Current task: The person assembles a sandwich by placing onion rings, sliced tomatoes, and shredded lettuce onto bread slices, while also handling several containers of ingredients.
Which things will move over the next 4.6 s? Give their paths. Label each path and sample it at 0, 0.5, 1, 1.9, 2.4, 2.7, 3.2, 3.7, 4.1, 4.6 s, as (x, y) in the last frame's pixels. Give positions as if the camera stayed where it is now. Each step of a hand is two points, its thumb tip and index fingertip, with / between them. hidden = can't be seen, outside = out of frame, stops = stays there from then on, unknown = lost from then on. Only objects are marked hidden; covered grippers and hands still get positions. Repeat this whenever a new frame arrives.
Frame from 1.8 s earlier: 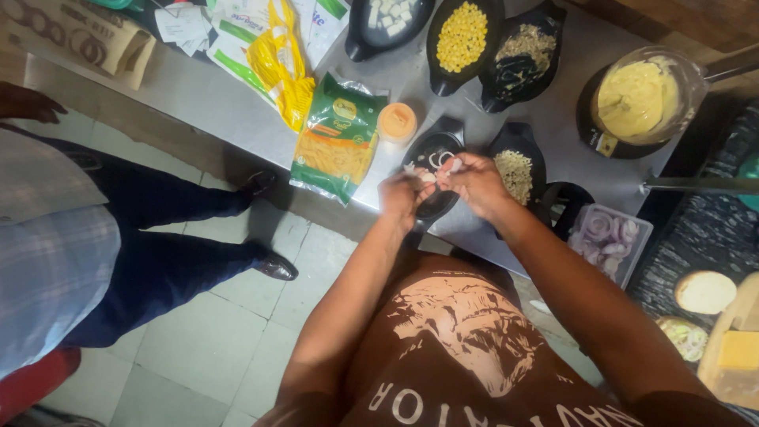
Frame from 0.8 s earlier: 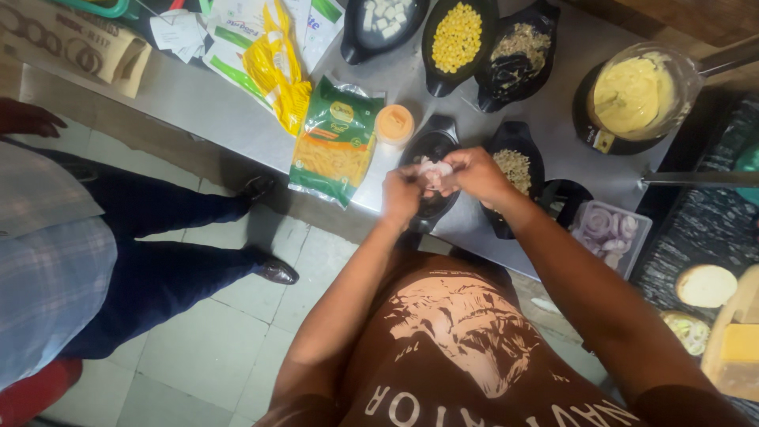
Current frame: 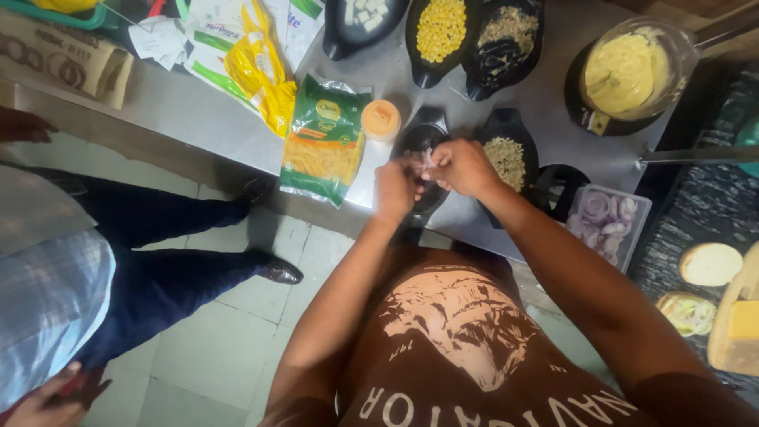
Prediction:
red onion rings (bunch): (427, 164) (418, 164) (418, 165) (427, 128) stops
red onion rings (bunch): hidden hidden hidden hidden hidden (602, 205) (606, 197) (448, 151) (430, 140) (438, 155)
left hand: (416, 170)/(421, 165) (417, 165)/(420, 161) (405, 179)/(406, 177) (523, 204)/(517, 192) (553, 205)/(549, 196) (555, 205)/(550, 193) (596, 197)/(597, 181) (436, 144)/(443, 145) (426, 140)/(432, 137) (431, 165)/(433, 159)
right hand: (431, 172)/(433, 168) (428, 167)/(428, 169) (432, 167)/(426, 161) (601, 218)/(595, 206) (595, 220)/(584, 210) (603, 215)/(598, 210) (607, 196)/(596, 187) (447, 145)/(442, 144) (443, 138)/(437, 134) (441, 158)/(436, 154)

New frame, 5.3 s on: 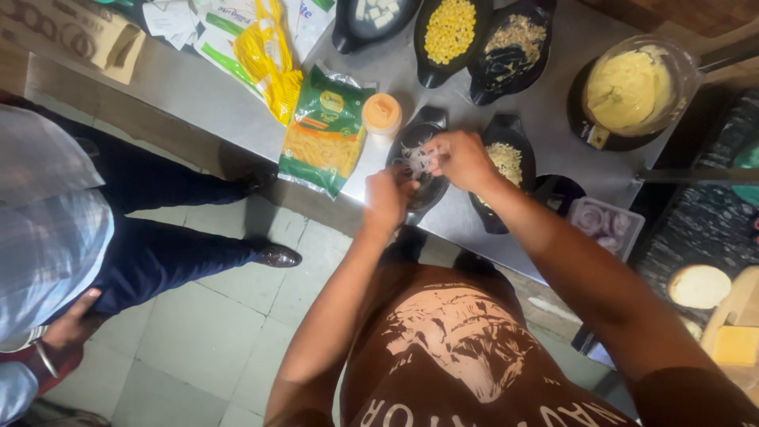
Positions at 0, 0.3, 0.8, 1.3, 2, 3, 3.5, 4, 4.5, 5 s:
red onion rings (bunch): hidden hidden hidden hidden (575, 231) (453, 203) (439, 187) (431, 187) (430, 194) (433, 181)
left hand: (412, 183)/(404, 172) (393, 178)/(394, 170) (386, 184)/(375, 172) (539, 232)/(531, 223) (538, 229)/(541, 218) (442, 197)/(449, 193) (428, 188)/(441, 182) (422, 175)/(428, 170) (427, 189)/(427, 183) (413, 189)/(416, 180)
right hand: (434, 161)/(426, 151) (421, 172)/(414, 153) (447, 157)/(439, 148) (595, 232)/(579, 216) (572, 232)/(570, 225) (453, 191)/(448, 189) (445, 177)/(442, 178) (442, 189)/(439, 183) (441, 191)/(433, 188) (455, 167)/(450, 160)

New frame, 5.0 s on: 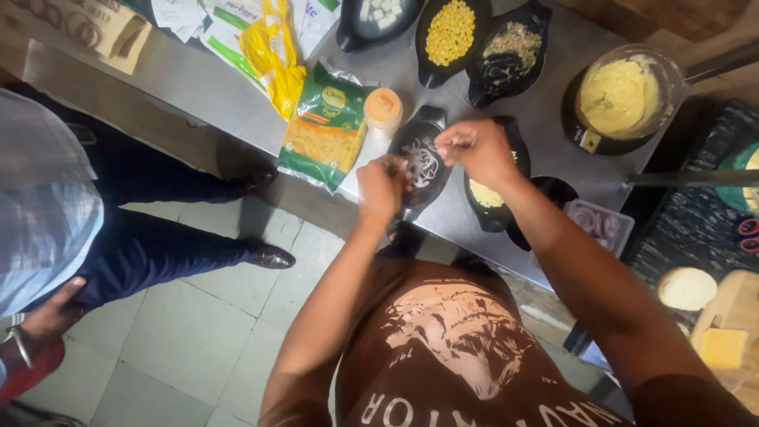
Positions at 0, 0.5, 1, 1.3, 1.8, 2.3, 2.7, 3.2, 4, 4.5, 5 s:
red onion rings (bunch): (421, 164) (418, 173) (419, 171) (422, 167) (413, 143) (402, 116) stops
left hand: (403, 173)/(405, 164) (394, 174)/(401, 166) (395, 177)/(403, 162) (389, 176)/(391, 162) (397, 170)/(389, 160) (448, 205)/(436, 188) (517, 264)/(512, 242) (505, 295)/(523, 281) (619, 346)/(605, 321) outside (743, 407)/(745, 357)
right hand: (443, 151)/(438, 144) (430, 169)/(423, 157) (434, 170)/(420, 157) (442, 168)/(423, 158) (423, 168)/(413, 157) (491, 283)/(489, 276) (607, 355)/(607, 343) (698, 382)/(699, 371) outside outside outside

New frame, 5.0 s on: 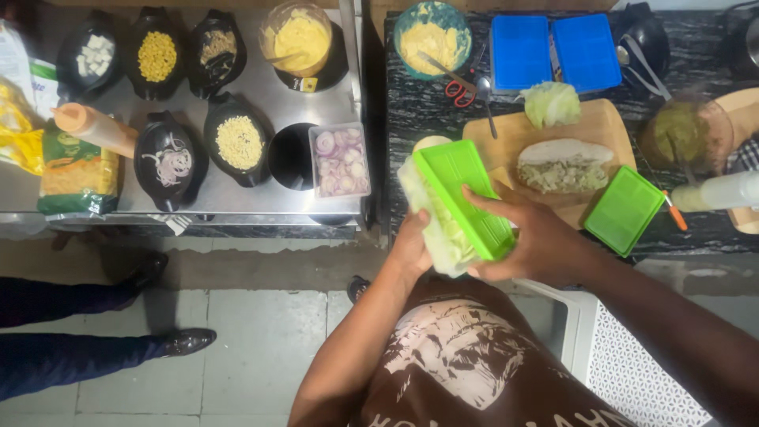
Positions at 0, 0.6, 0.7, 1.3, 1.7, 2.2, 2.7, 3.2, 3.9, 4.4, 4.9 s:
clear tub of sliced cucumber: (441, 223) (434, 214) (436, 213) (527, 145) (642, 21) (604, 27) (618, 45) stops
bright green plastic lid: (466, 199) (535, 182) (540, 180) (575, 122) (644, 72) (609, 65) (623, 74) stops
cucumber slices (bunch): hidden hidden hidden hidden hidden hidden hidden hidden hidden outside (650, 9)
left hand: (422, 210)/(448, 182) (400, 219)/(434, 192) (400, 220)/(433, 191) (520, 152)/(473, 106) (482, 147)/(455, 125) (388, 226)/(382, 217) (385, 241)/(382, 233) (371, 259)/(367, 253) (376, 249)/(375, 243) (378, 242)/(377, 235) (420, 218)/(419, 209)
right hand: (482, 275)/(472, 187) (561, 228)/(552, 206) (554, 227)/(550, 202) (563, 169)/(540, 150) (646, 83)/(656, 44) (621, 38)/(627, 36) (597, 36)/(607, 18) outside outside outside (661, 7)/(664, 14)

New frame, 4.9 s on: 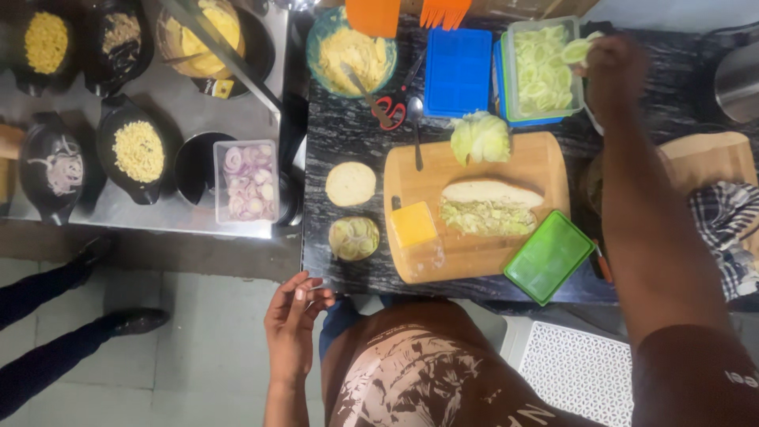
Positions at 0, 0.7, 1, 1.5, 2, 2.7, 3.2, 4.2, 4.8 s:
cucumber slices (bunch): (578, 51) (408, 281) (405, 279) (383, 271) (345, 270) (352, 257) (357, 243) (355, 246) (347, 244)
left hand: (301, 289)/(307, 273) (401, 290)/(412, 282) (391, 282)/(403, 279) (371, 286)/(364, 278) (333, 283)/(324, 259) (322, 264)/(323, 253) (327, 242)/(332, 229) (322, 260)/(329, 245) (321, 267)/(319, 248)
right hand: (589, 50)/(591, 58) (413, 284)/(412, 274) (413, 282)/(411, 273) (401, 274)/(400, 264) (379, 248)/(389, 236) (358, 258)/(359, 253) (359, 252)/(362, 238) (352, 251)/(348, 243) (350, 254)/(350, 243)

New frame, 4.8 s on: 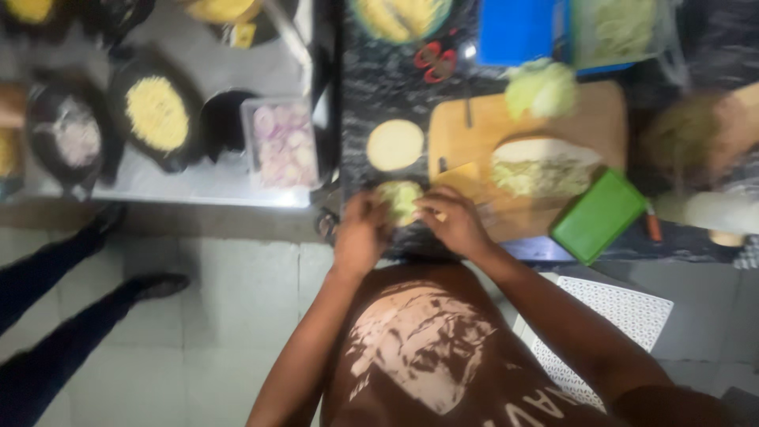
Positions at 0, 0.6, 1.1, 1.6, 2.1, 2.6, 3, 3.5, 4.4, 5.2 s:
clear tub of sliced cucumber: (619, 28) (624, 4) outside outside stops
bright green plastic lid: (649, 74) (649, 74) (649, 74) (649, 74) (649, 74) outside outside outside outside outside
cucumber slices (bunch): (402, 202) (422, 206) stops
blue-lidded container: (614, 59) (614, 59) (614, 59) (614, 59) (614, 59) (614, 59) (614, 59) (614, 59) outside outside
left hand: (388, 227)/(387, 207) (388, 222)/(376, 203) (402, 226)/(386, 205) (418, 241)/(398, 223) (397, 248)/(379, 230) (390, 244)/(374, 227) (381, 248)/(363, 233) (382, 241)/(364, 225) (367, 252)/(347, 235) (404, 242)/(386, 218)
right hand: (421, 213)/(420, 201) (573, 48)/outside outside (726, 39)/outside (726, 64)/outside (597, 40)/outside (691, 16)/outside outside (628, 34)/(629, 0) (610, 54)/outside

